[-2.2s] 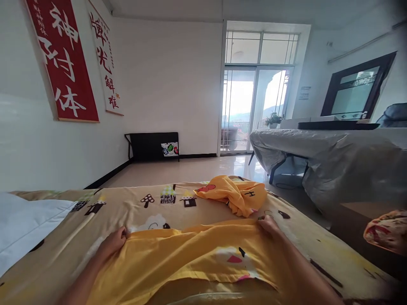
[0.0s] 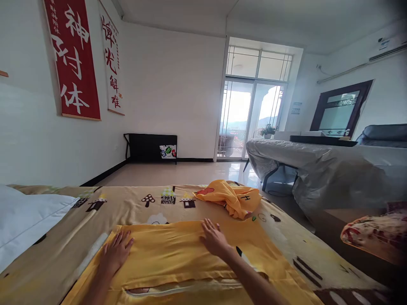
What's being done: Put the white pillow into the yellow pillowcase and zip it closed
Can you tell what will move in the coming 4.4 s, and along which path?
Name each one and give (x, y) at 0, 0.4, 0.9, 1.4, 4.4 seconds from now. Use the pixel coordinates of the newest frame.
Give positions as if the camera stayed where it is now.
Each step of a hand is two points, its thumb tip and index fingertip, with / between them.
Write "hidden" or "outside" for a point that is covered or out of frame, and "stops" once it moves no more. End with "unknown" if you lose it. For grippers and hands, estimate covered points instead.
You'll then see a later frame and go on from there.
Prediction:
yellow zippered pillowcase: (184, 275) (181, 276) (187, 277) (189, 271) outside
left hand: (128, 243)/(128, 233) (128, 243)/(128, 232) (128, 243)/(128, 233) (173, 261)/(175, 243) outside
right hand: (203, 238)/(202, 224) (166, 244)/(167, 229) (237, 232)/(237, 222) (216, 240)/(215, 226) outside

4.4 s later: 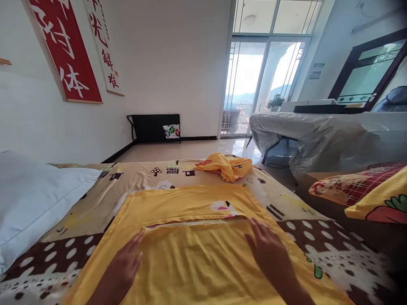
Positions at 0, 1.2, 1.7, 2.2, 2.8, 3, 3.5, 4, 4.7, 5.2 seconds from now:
yellow zippered pillowcase: (194, 250) (195, 246) (195, 246) (195, 246) (195, 246) (196, 235) (198, 242) (201, 241) (227, 223) (229, 224)
left hand: (137, 253)/(143, 235) (202, 248)/(203, 233) (136, 302)/(141, 271) (120, 270)/(140, 243) (153, 222)/(153, 214) (155, 222)/(154, 214) (155, 223)/(154, 213) (157, 223)/(155, 214) (192, 205)/(191, 198) (191, 203)/(189, 199)

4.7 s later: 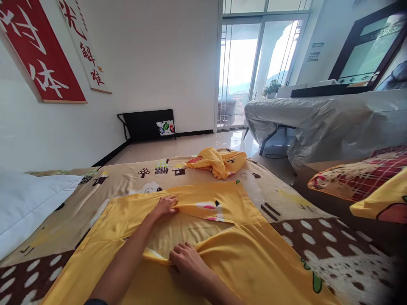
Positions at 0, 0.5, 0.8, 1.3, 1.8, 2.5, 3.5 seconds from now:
yellow zippered pillowcase: (200, 241) (201, 245) (200, 246) (202, 244) (204, 243) (203, 242) (191, 246)
left hand: (178, 209)/(178, 201) (177, 207)/(176, 202) (175, 206)/(175, 199) (177, 205)/(175, 203) (177, 203)/(176, 199) (177, 196)/(174, 195) (178, 205)/(177, 194)
right hand: (172, 267)/(173, 266) (171, 269)/(173, 273) (171, 271)/(172, 276) (170, 273)/(171, 276) (169, 273)/(172, 275) (170, 273)/(172, 274) (201, 222)/(201, 210)

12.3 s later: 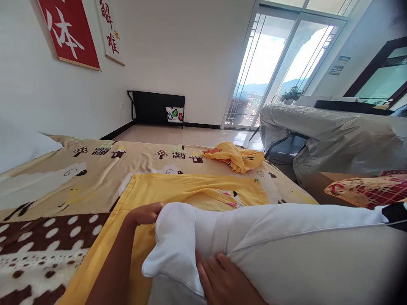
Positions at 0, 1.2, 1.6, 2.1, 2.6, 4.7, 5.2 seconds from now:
yellow zippered pillowcase: (146, 237) (188, 249) (188, 249) (188, 249) (188, 249) (182, 243) (186, 242)
white pillow: (286, 254) (311, 211) (294, 216) (295, 222) (285, 215) (272, 203) (275, 202)
left hand: (171, 221)/(173, 218) (196, 219)/(187, 176) (210, 215)/(193, 181) (199, 209)/(199, 207) (199, 210)/(205, 202) (172, 194)/(178, 190) (179, 217)/(181, 217)
right hand: (205, 274)/(193, 256) (254, 173)/(246, 175) (224, 202)/(220, 204) (227, 208)/(211, 192) (214, 208)/(202, 185) (184, 198)/(184, 194) (185, 191)/(185, 186)

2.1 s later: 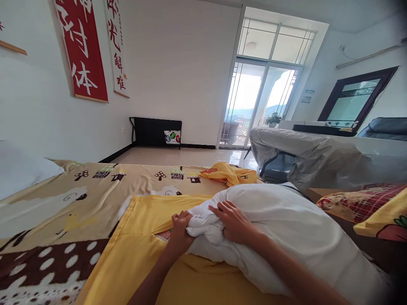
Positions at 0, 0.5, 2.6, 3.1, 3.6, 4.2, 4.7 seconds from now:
yellow zippered pillowcase: (191, 271) (191, 271) (184, 267) (188, 265) (187, 275) (172, 280) (165, 275)
white pillow: (286, 236) (277, 230) (267, 220) (270, 219) (272, 225) (262, 226) (255, 224)
left hand: (200, 229)/(199, 227) (199, 230)/(204, 222) (173, 215)/(178, 211) (180, 239)/(181, 240) (193, 265)/(183, 259) (188, 242)/(186, 244) (189, 253)/(186, 257)
right hand: (226, 227)/(210, 211) (214, 228)/(201, 204) (184, 219)/(184, 215) (185, 212)/(185, 207) (185, 211)/(186, 207) (192, 235)/(181, 221) (207, 235)/(202, 235)

